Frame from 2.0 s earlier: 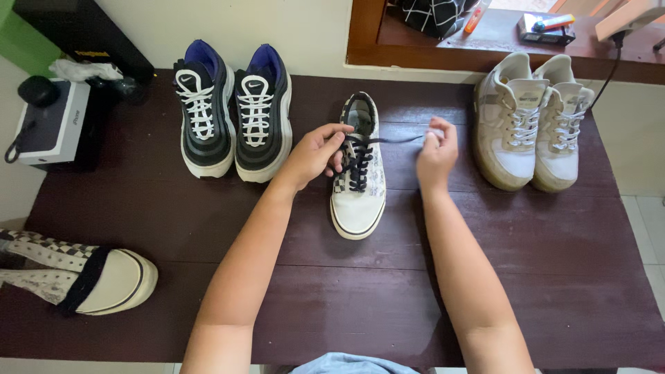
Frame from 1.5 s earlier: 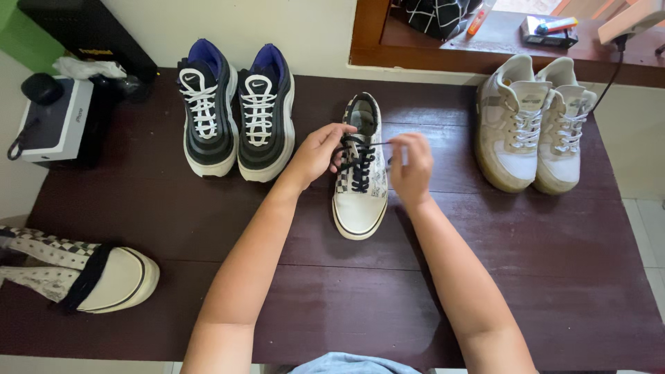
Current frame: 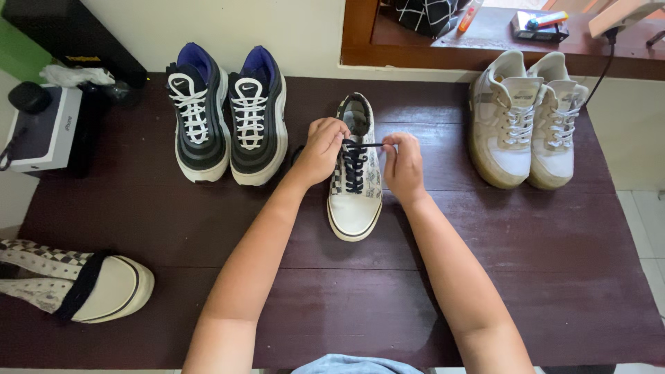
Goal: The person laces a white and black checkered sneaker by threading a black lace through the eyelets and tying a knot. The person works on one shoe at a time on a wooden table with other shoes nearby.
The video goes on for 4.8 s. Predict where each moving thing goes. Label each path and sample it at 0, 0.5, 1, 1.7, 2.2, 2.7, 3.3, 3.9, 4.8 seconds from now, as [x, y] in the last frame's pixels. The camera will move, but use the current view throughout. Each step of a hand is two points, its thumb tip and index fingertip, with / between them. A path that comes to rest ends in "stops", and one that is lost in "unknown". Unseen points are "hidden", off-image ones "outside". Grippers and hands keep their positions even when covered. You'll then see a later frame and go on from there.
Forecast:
white and black checkered sneaker: [355, 175] [355, 177] [355, 176] [355, 178] [362, 199] [359, 197] stops
black shoelace: [356, 158] [357, 159] [358, 157] [360, 163] [367, 184] [363, 184] [363, 180] [361, 183] [352, 172]
left hand: [341, 135]/[346, 137] [360, 150]/[358, 141] [344, 142]/[357, 137] [352, 149]/[360, 141] [363, 162]/[367, 160] [360, 170]/[361, 162] [358, 169]/[360, 162] [359, 167]/[357, 161] [289, 108]/[292, 108]
right hand: [389, 145]/[388, 143] [428, 129]/[420, 128] [446, 122]/[432, 114] [416, 133]/[413, 120] [389, 158]/[383, 147] [381, 161]/[379, 156] [377, 161]/[377, 157] [372, 171]/[363, 152] [384, 162]/[367, 156]

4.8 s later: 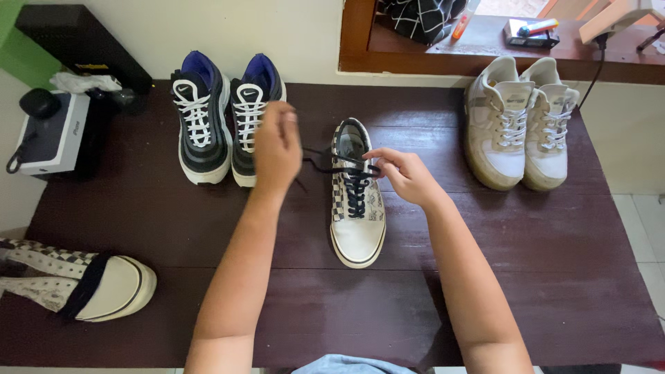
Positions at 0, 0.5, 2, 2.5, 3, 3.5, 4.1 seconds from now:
black shoelace: [351, 173] [359, 184] [355, 182] [349, 168] [354, 177] stops
left hand: [288, 112]/[291, 112] [364, 167]/[361, 166] [345, 164]/[343, 172] [238, 113]/[244, 126] [327, 164]/[330, 156] [330, 150]/[323, 149] [261, 167]/[270, 177]
right hand: [382, 164]/[365, 158] [385, 166]/[366, 159] [359, 175]/[356, 151] [364, 173]/[364, 169] [368, 157]/[358, 150] [368, 175]/[360, 155] [372, 178]/[358, 155]

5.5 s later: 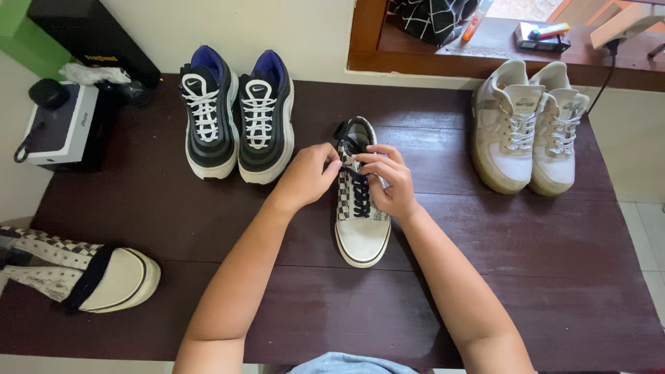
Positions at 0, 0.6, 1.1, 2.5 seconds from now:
left hand: [340, 162]/[334, 162] [352, 165]/[345, 161] [350, 163]/[353, 156] [341, 160]/[353, 157]
right hand: [374, 176]/[365, 174] [375, 176]/[365, 172] [360, 167]/[361, 161] [399, 130]/[396, 134]

